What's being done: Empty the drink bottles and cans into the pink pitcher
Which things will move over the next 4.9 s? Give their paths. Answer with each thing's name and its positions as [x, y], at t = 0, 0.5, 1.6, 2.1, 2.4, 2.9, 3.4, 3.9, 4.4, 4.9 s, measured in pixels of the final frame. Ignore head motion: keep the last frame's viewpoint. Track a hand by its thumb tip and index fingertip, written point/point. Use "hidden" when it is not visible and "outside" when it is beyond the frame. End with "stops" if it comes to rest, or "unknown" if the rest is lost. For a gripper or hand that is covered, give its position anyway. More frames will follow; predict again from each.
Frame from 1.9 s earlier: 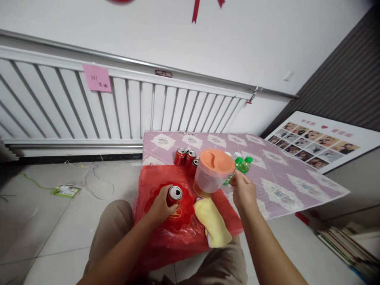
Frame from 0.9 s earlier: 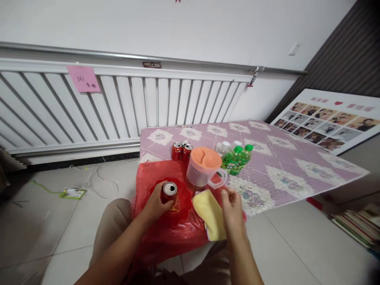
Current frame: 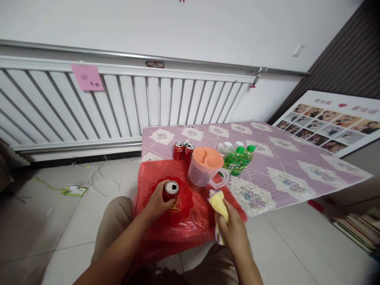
red drink can: [171, 192] [170, 191] [168, 191] [170, 191] [167, 190] [163, 191] [164, 188] [165, 185] stops
yellow cloth: [219, 210] [184, 186] [180, 194] [182, 227] [179, 203] [174, 198] [170, 203] [171, 204] [163, 203] [171, 195]
right hand: [220, 213]/[221, 199] [190, 193]/[183, 173] [184, 198]/[178, 183] [186, 219]/[180, 201] [183, 205]/[180, 188] [179, 205]/[174, 189] [174, 213]/[168, 195] [176, 211]/[170, 194] [170, 207]/[162, 189] [183, 211]/[169, 198]

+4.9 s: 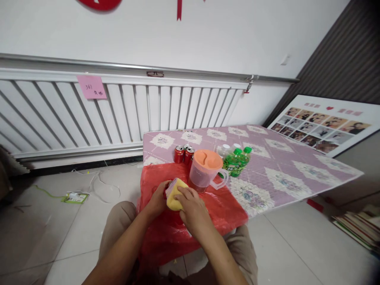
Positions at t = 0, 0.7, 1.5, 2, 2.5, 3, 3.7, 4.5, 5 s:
red drink can: [169, 186] [173, 192] [169, 185] [178, 193] [195, 196] [179, 189] [202, 211] [253, 185] [251, 178]
yellow cloth: [175, 196] [208, 206] [208, 205] [207, 204] [205, 218] [213, 229] [212, 212] stops
left hand: [175, 197]/[173, 182] [172, 199]/[172, 181] [171, 187]/[166, 174] [179, 197]/[175, 180] [195, 202]/[188, 181] [182, 194]/[173, 177] [201, 222]/[200, 195] [193, 205]/[189, 196] [193, 200]/[188, 195]
right hand: [187, 211]/[173, 199] [203, 218]/[203, 202] [204, 219]/[204, 202] [211, 216]/[207, 201] [213, 206]/[209, 196] [215, 223]/[211, 210] [202, 231]/[204, 201] [245, 187]/[252, 184] [242, 180]/[250, 181]

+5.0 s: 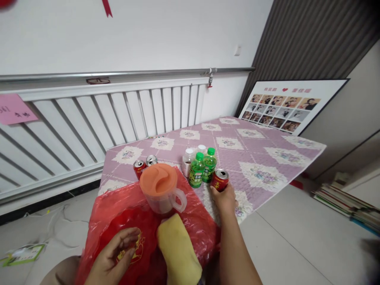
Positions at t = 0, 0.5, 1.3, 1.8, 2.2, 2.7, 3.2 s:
red drink can: [140, 169] [140, 169] [140, 169] [140, 169] [141, 167] [131, 167] [110, 212]
left hand: [134, 246]/[136, 232] [130, 247]/[132, 233] [107, 219]/[108, 203] [140, 176]/[131, 165] [145, 173]/[138, 162] [136, 169]/[130, 163] [113, 217]/[108, 206]

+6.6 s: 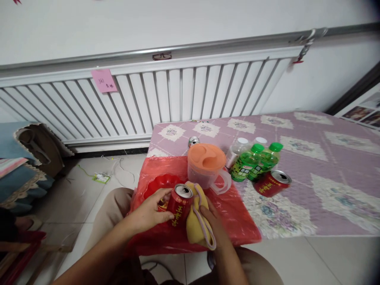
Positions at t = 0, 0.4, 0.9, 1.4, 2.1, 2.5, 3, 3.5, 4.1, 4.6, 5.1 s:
pink pitcher with orange lid: [205, 165] [205, 165] [205, 165] [205, 165] [205, 165] [204, 166] [204, 157] [208, 171] [206, 186] [195, 189] [193, 188]
yellow cloth: [199, 216] [194, 216] [203, 234] [218, 218] [223, 230] stops
red drink can: [179, 203] [174, 197] [156, 182] [156, 184] [165, 188] [167, 189] [167, 188] [165, 187] [164, 185] [157, 184] [158, 188]
left hand: [173, 216]/[175, 189] [174, 214]/[172, 187] [161, 189]/[150, 170] [160, 192]/[152, 173] [164, 199]/[166, 177] [164, 198]/[165, 177] [164, 197]/[165, 177] [161, 199]/[165, 175] [167, 194]/[162, 177] [158, 194]/[157, 173] [156, 198]/[158, 176]
right hand: [199, 204]/[195, 192] [194, 206]/[193, 192] [204, 223]/[199, 205] [212, 216]/[213, 204] [227, 191]/[238, 183] [217, 169]/[215, 179] [213, 152]/[218, 166] [221, 151]/[232, 173] [212, 168]/[223, 184] [193, 166]/[208, 185] [187, 166]/[204, 178]

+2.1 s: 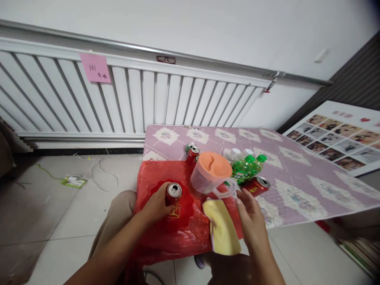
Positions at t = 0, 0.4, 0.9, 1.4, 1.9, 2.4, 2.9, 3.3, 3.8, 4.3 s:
pink pitcher with orange lid: [210, 173] [210, 173] [211, 165] [223, 180] [223, 194] [216, 198] [211, 196] [209, 195] [207, 194] [205, 193]
right hand: [235, 197]/[239, 189] [232, 179]/[225, 187] [230, 163]/[230, 175] [251, 167]/[255, 185] [245, 181]/[250, 195] [231, 180]/[242, 197] [219, 178]/[235, 190] [212, 177]/[224, 188] [206, 175]/[214, 183] [201, 174]/[212, 182]

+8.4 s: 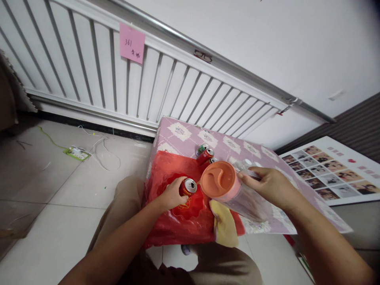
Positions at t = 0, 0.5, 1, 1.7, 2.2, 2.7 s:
right hand: [237, 174]/[253, 184] [235, 172]/[250, 182] [235, 172]/[248, 182] [233, 171]/[248, 182] [231, 172]/[246, 183] [230, 172]/[245, 183]

